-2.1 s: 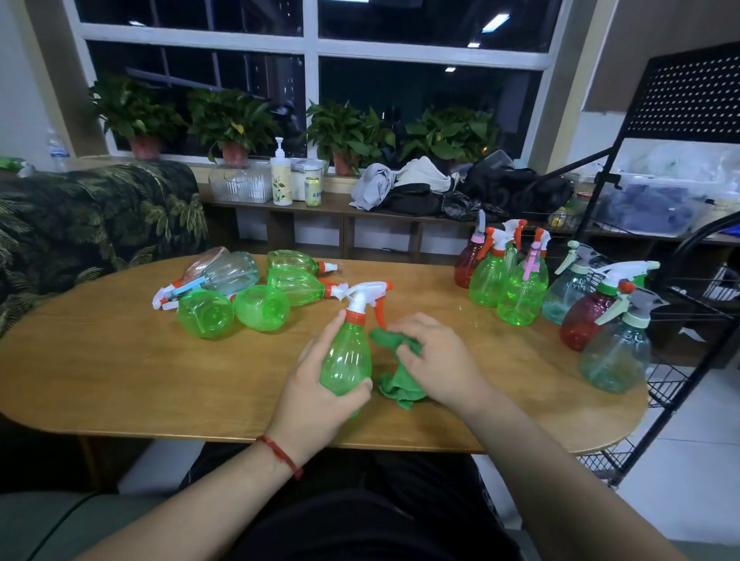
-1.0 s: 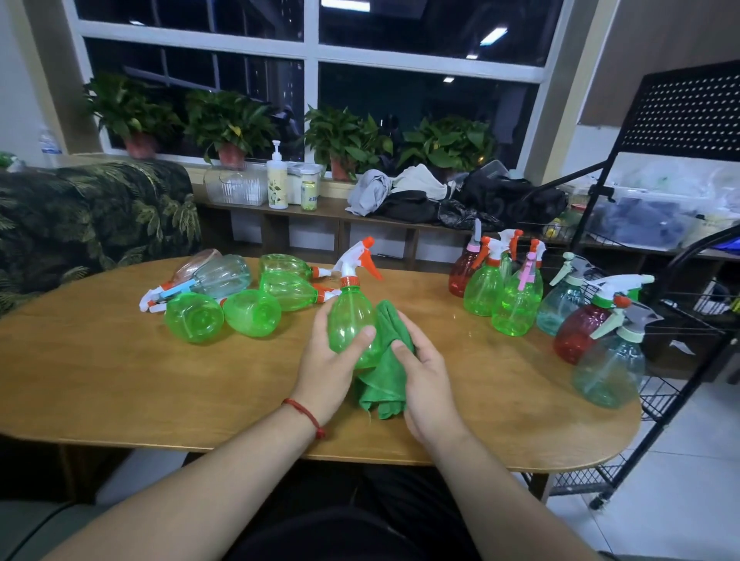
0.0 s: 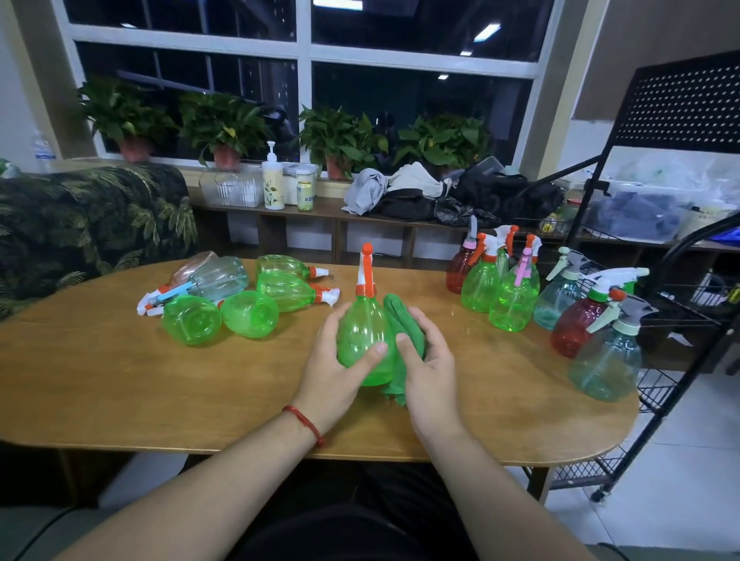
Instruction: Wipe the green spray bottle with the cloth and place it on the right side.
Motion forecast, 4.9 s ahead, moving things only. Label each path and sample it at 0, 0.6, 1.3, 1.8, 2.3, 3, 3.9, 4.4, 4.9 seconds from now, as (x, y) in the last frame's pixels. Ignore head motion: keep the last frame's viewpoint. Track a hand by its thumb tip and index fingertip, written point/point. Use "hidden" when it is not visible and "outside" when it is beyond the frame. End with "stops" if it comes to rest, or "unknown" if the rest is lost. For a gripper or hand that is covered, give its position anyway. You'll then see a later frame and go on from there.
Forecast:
green spray bottle with orange nozzle: (365, 332) (367, 339) (368, 339) (358, 325) (354, 285) (443, 292) (526, 326) (540, 311) (538, 316)
green cloth: (401, 344) (401, 285) (392, 282) (400, 331) (379, 349) (474, 361) (562, 374) (558, 373) (497, 368)
left hand: (385, 343)/(357, 303) (364, 331)/(349, 292) (354, 327)/(351, 292) (343, 313)/(340, 286) (336, 261)/(366, 271) (456, 290)/(428, 279) (540, 333)/(517, 302) (531, 338)/(517, 307) (393, 334)/(397, 329)
right hand: (400, 337)/(408, 308) (400, 292)/(402, 258) (398, 281)/(389, 255) (396, 303)/(389, 281) (380, 337)/(380, 313) (480, 329)/(492, 312) (580, 355)/(596, 347) (573, 355)/(586, 345) (504, 341)/(515, 325)

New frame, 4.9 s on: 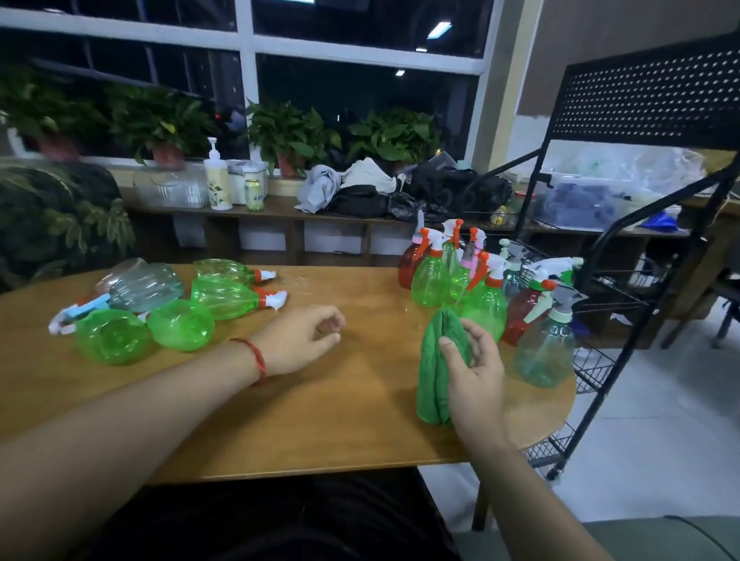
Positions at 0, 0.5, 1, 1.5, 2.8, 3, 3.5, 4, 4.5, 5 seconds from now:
green cloth: (439, 365) (323, 346) (332, 350) (330, 352) (316, 348) (314, 344) (293, 352) (279, 366) (286, 322) (275, 342)
green spray bottle with blue nozzle: (180, 325) (177, 314) (209, 333) (256, 358) (285, 361) (290, 360) (265, 342) (257, 340) (274, 348) (259, 340)
left hand: (336, 337)/(341, 331) (207, 328)/(189, 292) (226, 352)/(202, 305) (275, 376)/(245, 321) (289, 404)/(278, 318) (288, 398)/(275, 317) (272, 386)/(244, 308) (281, 382)/(234, 305) (285, 383)/(252, 311) (280, 383)/(240, 308)
right hand: (445, 338)/(455, 321) (326, 327)/(333, 308) (335, 328)/(341, 309) (333, 331)/(339, 312) (323, 337)/(312, 309) (323, 337)/(307, 310) (304, 363)/(271, 354) (299, 369)/(267, 366) (299, 316)/(261, 298) (294, 352)/(255, 340)

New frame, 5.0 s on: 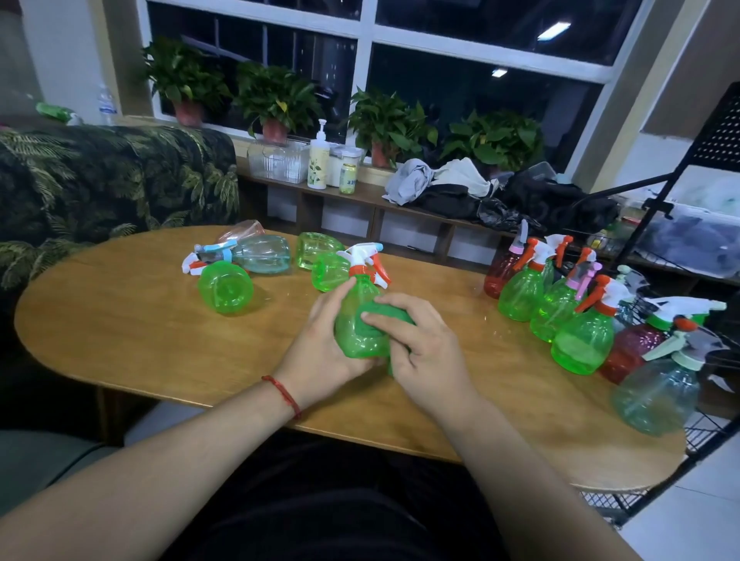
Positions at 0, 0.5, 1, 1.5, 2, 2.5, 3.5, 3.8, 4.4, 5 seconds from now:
green cloth: (387, 320) (394, 317) (384, 285) (387, 328) (401, 330) (403, 319) (407, 332) (405, 322) (387, 331) (408, 335)
green spray bottle with blue nozzle: (362, 316) (366, 318) (370, 319) (348, 299) (365, 312) (370, 318) (371, 320) (371, 321) (345, 300) (372, 326)
left hand: (383, 360)/(355, 283) (387, 364)/(360, 283) (388, 364)/(359, 281) (378, 342)/(337, 275) (385, 360)/(355, 279) (393, 369)/(361, 282) (384, 365)/(360, 283) (393, 373)/(364, 283) (379, 337)/(341, 273) (393, 374)/(370, 286)
right hand: (403, 334)/(370, 314) (410, 320)/(374, 296) (407, 296)/(375, 271) (385, 325)/(371, 307) (396, 293)/(388, 275) (398, 294)/(386, 277) (401, 294)/(391, 277) (400, 296)/(390, 280) (385, 321)/(366, 303) (400, 296)/(388, 282)

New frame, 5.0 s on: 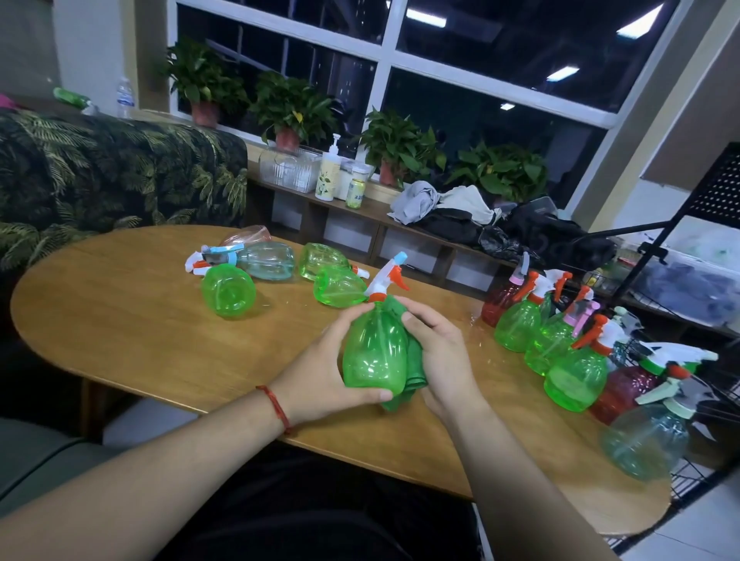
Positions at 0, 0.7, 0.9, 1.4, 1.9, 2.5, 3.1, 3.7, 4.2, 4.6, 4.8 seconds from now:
green cloth: (409, 357) (390, 359) (392, 348) (399, 356) (386, 340) (407, 355) (391, 362) (404, 345) (402, 349) (399, 340) (390, 355)
green spray bottle with blue nozzle: (375, 345) (354, 326) (360, 335) (371, 340) (357, 327) (373, 338) (356, 327) (369, 336) (369, 333) (368, 333) (362, 329)
left hand: (391, 396)/(376, 305) (385, 370)/(356, 290) (388, 382)/(361, 296) (392, 386)/(369, 300) (386, 366)/(357, 291) (390, 385)/(372, 299) (385, 365)/(358, 292) (387, 373)/(366, 298) (385, 371)/(362, 293) (387, 382)/(364, 296) (385, 372)/(362, 296)
right hand: (404, 318)/(394, 302) (390, 362)/(374, 343) (390, 330)/(374, 312) (398, 317)/(388, 299) (386, 348)/(366, 330) (402, 314)/(392, 296) (391, 359)/(374, 341) (398, 304)/(393, 280) (408, 307)/(385, 300) (402, 317)/(390, 298) (394, 347)/(385, 322)

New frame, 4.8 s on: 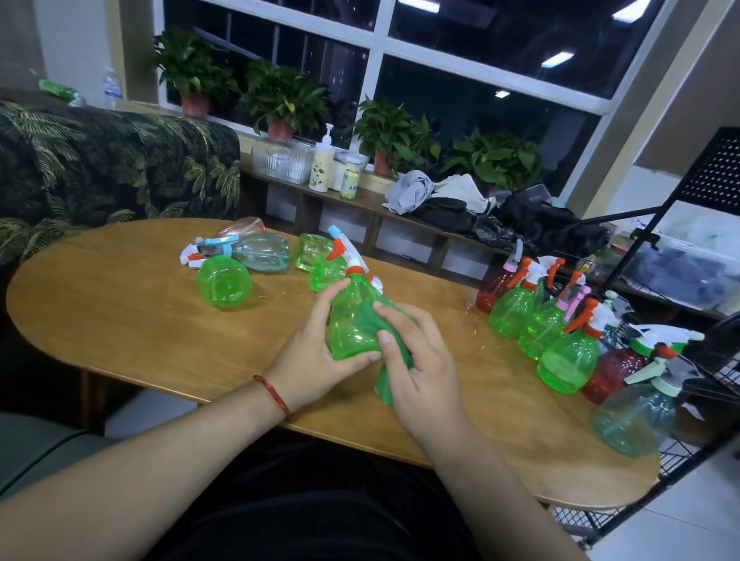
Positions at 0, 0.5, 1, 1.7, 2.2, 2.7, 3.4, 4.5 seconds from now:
green cloth: (385, 340) (394, 335) (407, 345) (417, 347) (413, 346) (405, 346) (404, 341) (399, 347)
green spray bottle with blue nozzle: (357, 316) (366, 323) (374, 336) (376, 337) (381, 339) (369, 332) (370, 331) (364, 326)
left hand: (381, 358)/(357, 283) (384, 366)/(362, 288) (386, 387)/(371, 301) (384, 386)/(373, 299) (388, 388)/(377, 299) (388, 378)/(368, 290) (385, 376)/(365, 293) (382, 368)/(362, 284)
right hand: (388, 332)/(379, 308) (396, 294)/(380, 285) (403, 304)/(394, 292) (407, 308)/(398, 292) (410, 307)/(391, 302) (400, 321)/(397, 310) (393, 296)/(385, 292) (395, 321)/(395, 305)

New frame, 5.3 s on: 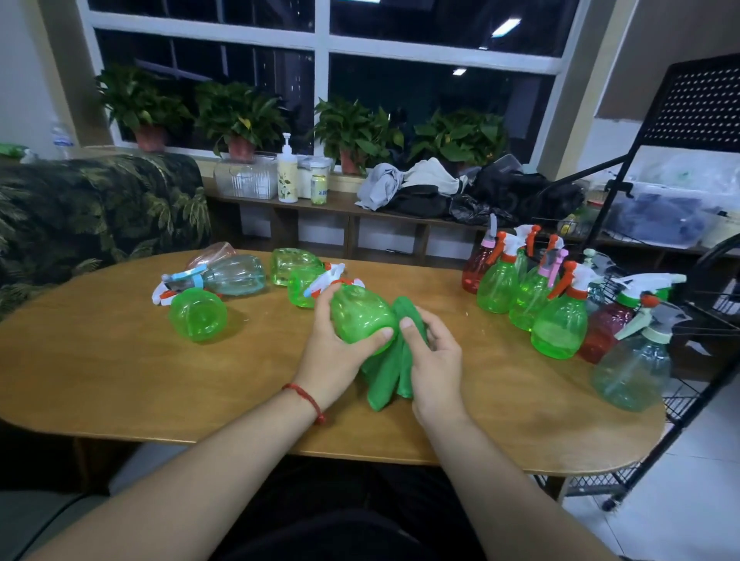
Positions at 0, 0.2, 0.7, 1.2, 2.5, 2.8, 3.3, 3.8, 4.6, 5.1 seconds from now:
green cloth: (394, 359) (402, 357) (386, 368) (373, 363) (394, 365) (404, 351) (417, 303) (403, 297) (428, 307) (417, 320)
green spray bottle with blue nozzle: (360, 315) (374, 316) (353, 311) (348, 304) (359, 314) (361, 328) (386, 350) (377, 342) (386, 355) (373, 340)
left hand: (391, 337)/(350, 286) (392, 313)/(365, 282) (356, 297)/(330, 293) (346, 298)/(322, 290) (364, 319)/(345, 281) (375, 328)/(351, 284) (408, 362)/(378, 296) (402, 363)/(371, 291) (401, 363)/(375, 298) (374, 335)/(353, 288)
right hand: (405, 323)/(404, 309) (416, 322)/(415, 310) (382, 340)/(390, 326) (367, 343)/(373, 328) (402, 327)/(403, 315) (408, 325)/(410, 311) (414, 287)/(415, 272) (396, 281)/(389, 266) (416, 274)/(409, 264) (412, 292)/(409, 277)

